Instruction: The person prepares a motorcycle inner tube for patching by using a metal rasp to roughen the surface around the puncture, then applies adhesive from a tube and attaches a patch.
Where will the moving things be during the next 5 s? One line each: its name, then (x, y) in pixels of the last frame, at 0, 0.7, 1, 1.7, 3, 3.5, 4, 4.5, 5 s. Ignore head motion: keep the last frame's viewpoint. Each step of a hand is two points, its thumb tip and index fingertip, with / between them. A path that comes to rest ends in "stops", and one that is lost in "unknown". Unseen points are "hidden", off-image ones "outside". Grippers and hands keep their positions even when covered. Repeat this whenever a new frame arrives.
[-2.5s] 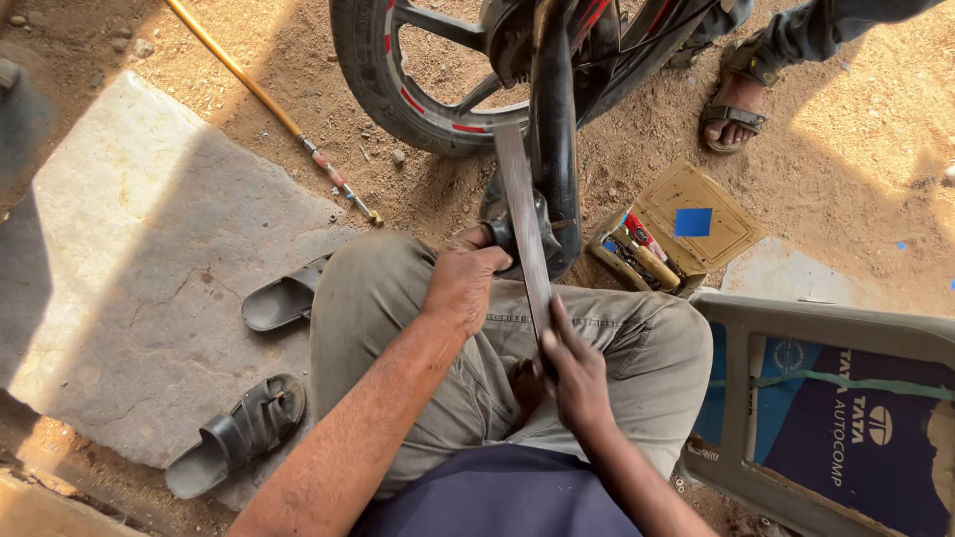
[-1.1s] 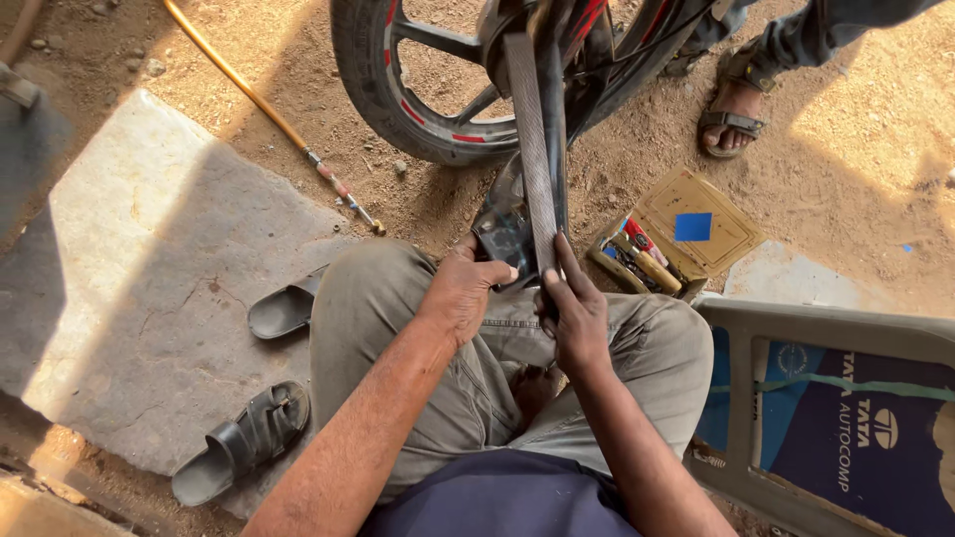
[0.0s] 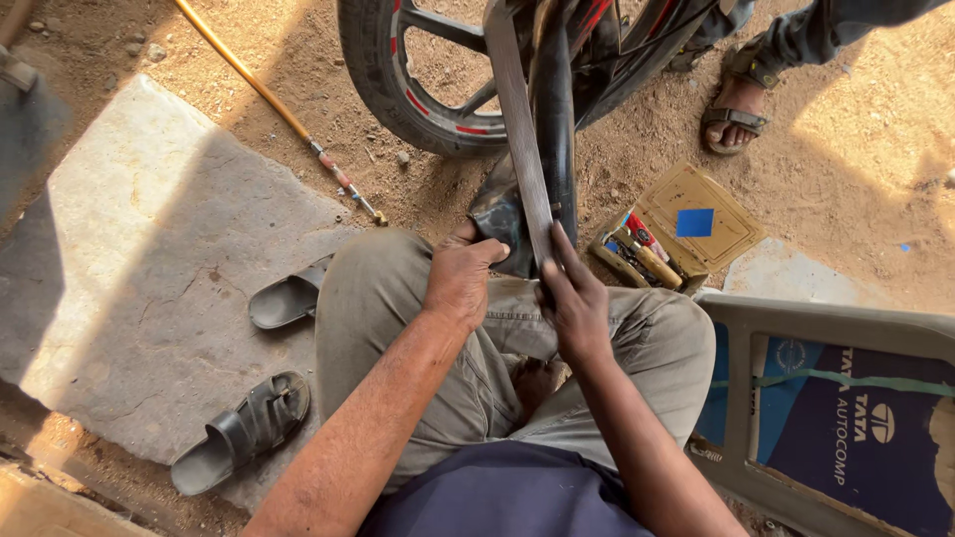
flat metal rasp: (524, 149) (547, 222) (517, 214) (505, 159) (533, 116) (516, 150) (526, 240) (549, 304) (555, 282)
left hand: (506, 248)/(504, 229) (501, 247)/(498, 228) (503, 254)/(505, 231) (500, 257)/(506, 231) (511, 263)/(514, 249) (508, 261)/(519, 250) (510, 261)/(520, 242) (514, 259)/(517, 241) (511, 257)/(514, 237)
right hand: (549, 277)/(556, 241) (575, 317)/(579, 281) (541, 319)/(547, 281) (535, 278)/(538, 242) (551, 260)/(559, 224) (541, 281)/(547, 245) (550, 340)/(554, 303) (574, 386)/(576, 348) (586, 368)/(589, 331)

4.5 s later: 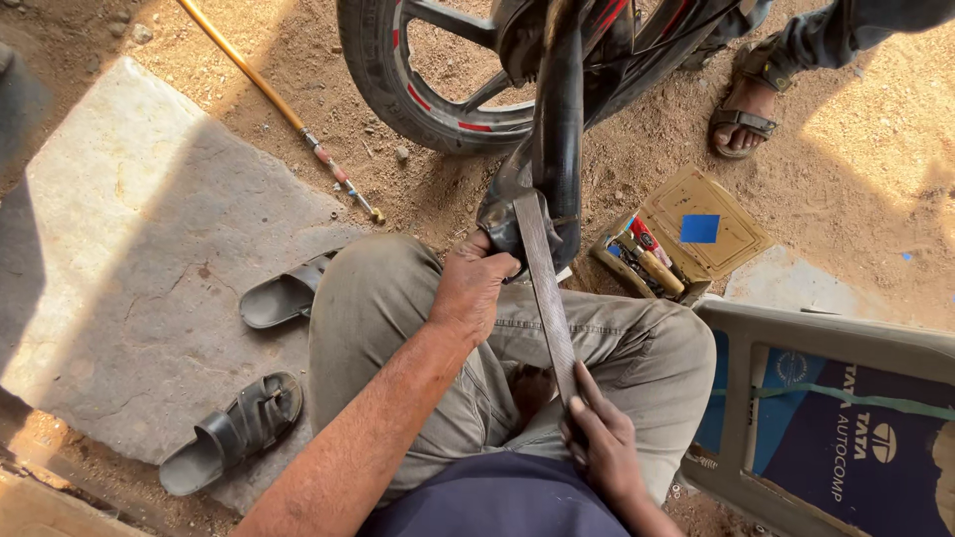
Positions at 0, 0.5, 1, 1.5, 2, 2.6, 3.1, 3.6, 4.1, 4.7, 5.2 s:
flat metal rasp: (551, 307) (557, 286) (551, 184) (559, 124) (536, 135) (541, 137) (532, 243) (541, 307) (556, 281) (563, 270) (551, 166)
right hand: (575, 390)/(577, 351) (587, 373)/(589, 335) (576, 314)/(581, 277) (568, 267)/(577, 231) (553, 279)/(560, 244) (556, 279)/(563, 243) (552, 342)/(556, 304) (565, 386)/(566, 347) (586, 372)/(588, 333) (591, 368)/(592, 330) (571, 300)/(577, 264)

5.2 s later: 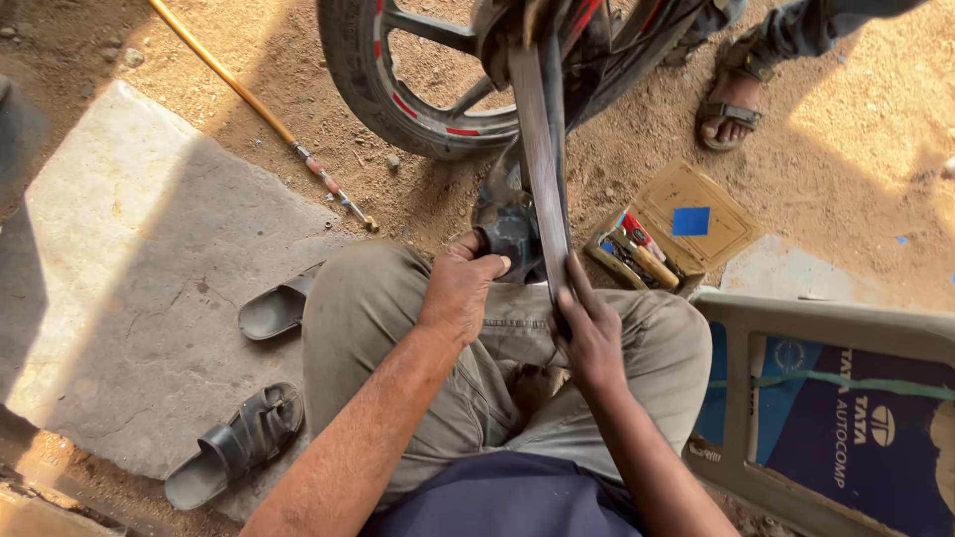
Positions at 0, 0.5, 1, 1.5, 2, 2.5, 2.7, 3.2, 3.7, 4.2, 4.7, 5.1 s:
flat metal rasp: (542, 167) (532, 124) (520, 163) (523, 276) (543, 316) (552, 264) (528, 268) (547, 288) (541, 156) (520, 127) (516, 183) (543, 302)
left hand: (508, 257)/(516, 236) (509, 263)/(519, 246) (509, 267)/(521, 247) (504, 271)/(512, 253) (505, 267)/(513, 252) (509, 263)/(515, 243) (510, 262)/(517, 240) (506, 259)/(504, 236) (512, 258)/(512, 248) (508, 253)/(509, 244) (512, 261)/(509, 258) (510, 250)/(507, 238)
right hand: (564, 300)/(569, 264) (545, 263)/(552, 228) (539, 289)/(545, 253) (554, 367)/(554, 331) (569, 397)/(570, 359) (579, 358)/(584, 321) (553, 362)/(556, 327) (585, 379)/(584, 342) (559, 290)/(565, 254) (540, 266)/(547, 229) (539, 305)/(543, 270) (574, 386)/(574, 349)

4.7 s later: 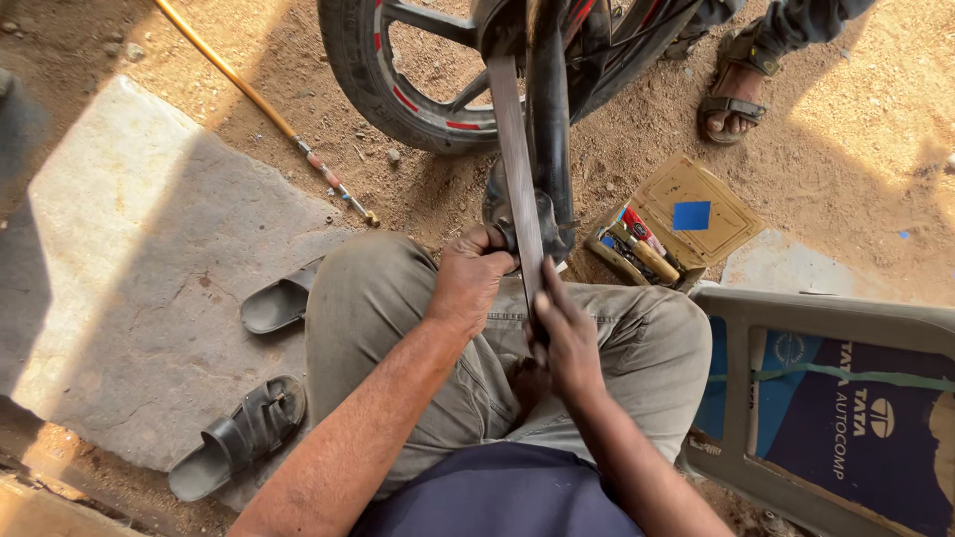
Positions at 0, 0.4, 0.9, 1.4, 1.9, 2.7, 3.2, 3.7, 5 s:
flat metal rasp: (519, 179) (548, 297) (548, 238) (533, 150) (525, 132) (547, 227) (538, 128) (527, 145) (539, 133)
left hand: (516, 256)/(514, 253) (514, 245)/(511, 233) (510, 248)/(508, 229) (506, 249)/(507, 231) (516, 255)/(521, 245) (509, 260)/(513, 241) (514, 259)/(518, 250) (521, 260)/(525, 254) (517, 262)/(517, 250)
right hand: (544, 300)/(548, 265) (580, 380)/(580, 343) (576, 336)/(579, 299) (555, 283)/(562, 246) (547, 270)/(553, 235) (573, 325)/(577, 290) (557, 269)/(563, 232) (548, 280)/(552, 244) (558, 273)/(564, 237)

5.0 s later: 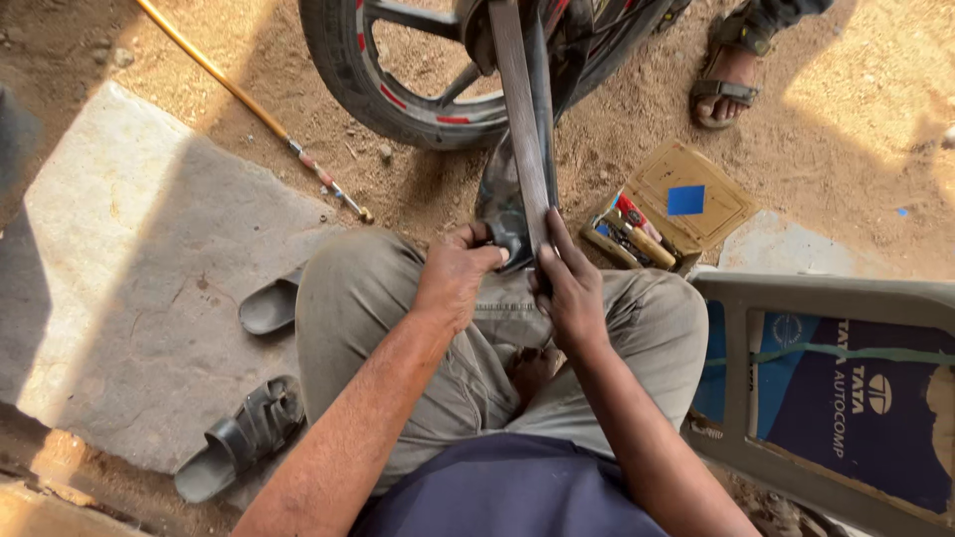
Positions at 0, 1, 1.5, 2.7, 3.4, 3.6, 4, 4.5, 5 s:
flat metal rasp: (522, 127) (514, 213) (539, 297) (550, 300) (526, 258) (514, 114) (519, 249) (515, 291) (527, 201)
black rubber inner tube: (525, 172) (524, 172) (525, 171) (526, 165) (524, 172) (520, 167) (518, 172) (504, 169) (518, 170)
left hand: (506, 256)/(506, 244) (507, 255)/(506, 247) (505, 255)/(506, 246) (507, 259)/(509, 240) (506, 258)/(514, 241) (506, 255)/(512, 244) (504, 257)/(509, 245) (481, 254)/(492, 232) (493, 252)/(500, 222)
right hand: (548, 265)/(552, 229) (542, 324)/(543, 289) (569, 371)/(569, 332) (583, 375)/(581, 335) (555, 353)/(557, 316) (539, 251)/(546, 215) (544, 344)/(551, 308) (550, 366)/(556, 331) (555, 306)/(559, 269)

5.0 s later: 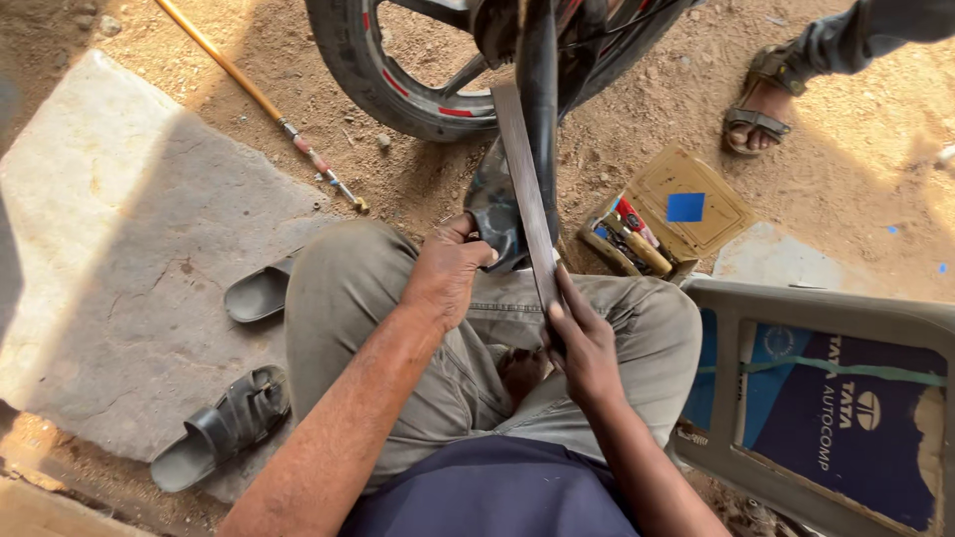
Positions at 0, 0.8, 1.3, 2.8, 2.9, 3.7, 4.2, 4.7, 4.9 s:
flat metal rasp: (530, 204) (528, 218) (550, 282) (508, 221) (499, 142) (538, 191) (512, 116) (501, 162) (529, 150)
right hand: (553, 312)/(558, 275) (554, 319)/(559, 283) (587, 369)/(585, 333) (534, 324)/(538, 286) (528, 281)/(534, 243) (564, 307)/(569, 269) (537, 258)/(544, 221) (528, 284)/(533, 246) (557, 283)/(561, 246)

